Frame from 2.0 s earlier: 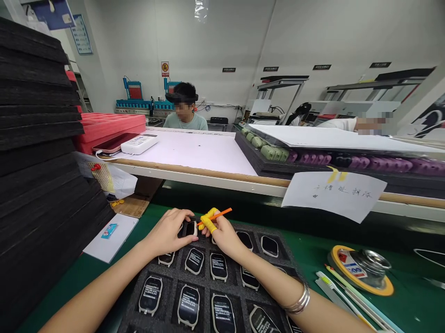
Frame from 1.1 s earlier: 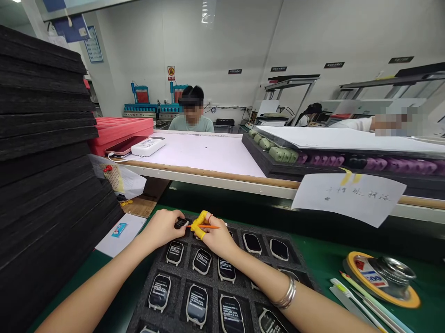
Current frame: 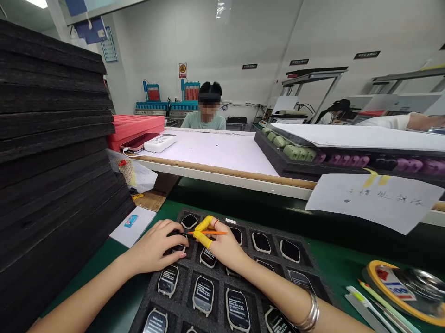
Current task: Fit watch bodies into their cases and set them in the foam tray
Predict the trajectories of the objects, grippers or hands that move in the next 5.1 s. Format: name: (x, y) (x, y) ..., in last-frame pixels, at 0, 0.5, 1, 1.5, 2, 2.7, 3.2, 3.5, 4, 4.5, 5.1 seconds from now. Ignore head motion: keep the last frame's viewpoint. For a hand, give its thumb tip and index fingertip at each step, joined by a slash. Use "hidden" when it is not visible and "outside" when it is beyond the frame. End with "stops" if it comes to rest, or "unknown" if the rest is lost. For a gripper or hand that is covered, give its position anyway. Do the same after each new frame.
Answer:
orange plastic pry stick: (207, 233) (207, 231) (206, 235) (221, 221) (239, 232) (230, 234) (256, 217) (270, 228) (262, 244) (265, 245) (328, 250)
silver smartwatch body: (208, 257) (208, 257) (208, 257) (208, 257) (201, 252) (201, 250) (209, 249) stops
silver smartwatch body: (233, 270) (233, 270) (233, 270) (233, 270) (233, 270) (233, 270) (233, 270) (233, 264) (231, 260) (232, 258) hidden
left hand: (184, 250)/(188, 246) (182, 252)/(186, 244) (183, 251)/(183, 233) (205, 257)/(202, 255) (207, 262)/(209, 251) (205, 261)/(204, 239) (233, 265)/(229, 257) (242, 286)/(244, 266) (235, 273)/(238, 253) (234, 273)/(240, 242) (285, 309)/(284, 281)
right hand: (190, 233)/(197, 230) (190, 233)/(198, 231) (190, 234)/(195, 236) (204, 218)/(205, 220) (221, 227)/(226, 231) (212, 231)/(217, 235) (233, 210)/(233, 217) (251, 225)/(245, 226) (244, 240)/(244, 248) (244, 246)/(248, 254) (304, 239)/(291, 251)

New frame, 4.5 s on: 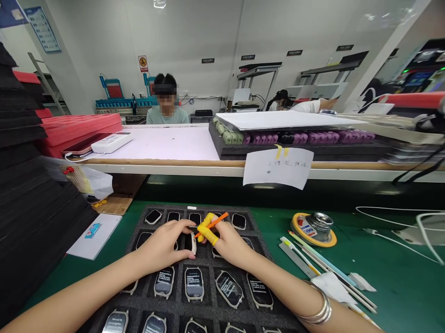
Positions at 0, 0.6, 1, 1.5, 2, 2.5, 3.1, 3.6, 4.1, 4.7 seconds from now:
orange plastic pry stick: (212, 224) (253, 216) (259, 224) (256, 232) (245, 232) (243, 233) (293, 231) (278, 231) (281, 234) (304, 269)
left hand: (192, 256)/(196, 227) (230, 273)/(231, 250) (229, 267)/(230, 249) (227, 260)/(226, 246) (222, 260)/(221, 239) (224, 260)/(222, 236) (262, 271)/(261, 253) (251, 258)/(253, 243) (265, 270)/(261, 252) (263, 310)/(268, 292)
right hand: (194, 229)/(201, 236) (235, 211)/(232, 224) (242, 221)/(236, 234) (240, 226)/(235, 236) (231, 233)/(227, 239) (230, 235)/(230, 244) (271, 224)/(266, 232) (256, 231)/(258, 236) (256, 236)/(256, 239) (283, 264)/(278, 271)

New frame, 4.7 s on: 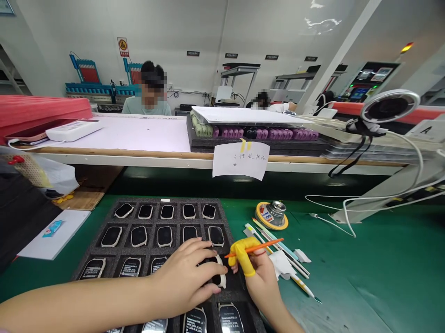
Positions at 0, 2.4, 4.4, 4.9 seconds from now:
orange plastic pry stick: (254, 248) (223, 242) (186, 238) (184, 252)
silver smartwatch body: (216, 273) hidden hidden (216, 262)
silver smartwatch body: (159, 266) hidden (153, 265) (150, 276)
left hand: (219, 288)/(225, 271) (191, 297)/(192, 270) (162, 278)/(164, 271) (156, 294)/(159, 266)
right hand: (237, 246)/(235, 252) (203, 248)/(205, 256) (163, 235)/(167, 241) (156, 262)/(169, 260)

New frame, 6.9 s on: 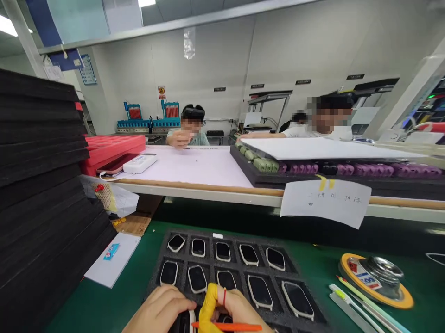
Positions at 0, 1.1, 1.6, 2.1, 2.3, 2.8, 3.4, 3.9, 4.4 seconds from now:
orange plastic pry stick: (227, 327) (229, 322) (229, 316) (229, 311) (266, 296) (207, 306) (191, 310) (194, 313) outside
silver smartwatch body: (186, 322) outside outside outside outside outside outside outside (194, 327)
silver smartwatch body: (157, 315) (157, 315) (157, 315) (157, 315) (157, 315) (150, 325) (153, 320) (152, 318) (158, 317)
left hand: outside/(199, 308) (194, 194)/(197, 193) (181, 147)/(180, 146) (219, 200)/(223, 196) (217, 272)/(223, 270) outside/(165, 320) outside/(155, 308) (158, 332)/(158, 304) (148, 295)/(151, 270)

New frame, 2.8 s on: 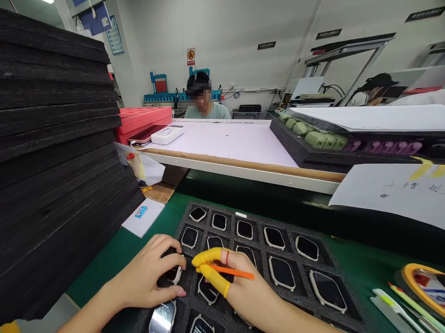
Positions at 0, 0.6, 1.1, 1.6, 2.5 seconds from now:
orange plastic pry stick: (225, 270) (210, 270) (213, 272) outside (284, 289)
black foam tray of watches: (245, 281) (245, 281) (245, 281) (249, 275) (259, 252)
silver smartwatch body: (197, 214) (197, 214) (197, 214) (198, 211) (208, 198)
silver smartwatch body: (189, 238) (189, 238) (189, 238) (189, 235) (202, 215)
silver smartwatch body: (215, 244) (215, 244) (215, 244) (216, 244) (226, 222)
silver smartwatch body: (245, 255) (245, 255) (245, 255) (246, 256) (251, 230)
silver smartwatch body: (282, 272) (282, 272) (282, 272) (282, 269) (281, 238)
silver smartwatch body: (327, 290) (327, 290) (327, 290) (329, 286) (318, 249)
silver smartwatch body: hidden hidden hidden outside (340, 292)
silver smartwatch body: (208, 290) (208, 290) (208, 290) (210, 282) (222, 249)
silver smartwatch body: (172, 271) (175, 268) (174, 267) (177, 268) (195, 239)
silver smartwatch body: (162, 317) (162, 317) (162, 317) (170, 299) (182, 272)
left hand: (184, 287)/(185, 271) (181, 280)/(177, 261) (179, 278)/(179, 258) (171, 250)/(173, 232) (188, 291)/(192, 278)
right hand: (200, 267)/(197, 269) (182, 271)/(188, 269) (193, 275)/(193, 278) outside/(371, 321) (252, 265)/(244, 270)

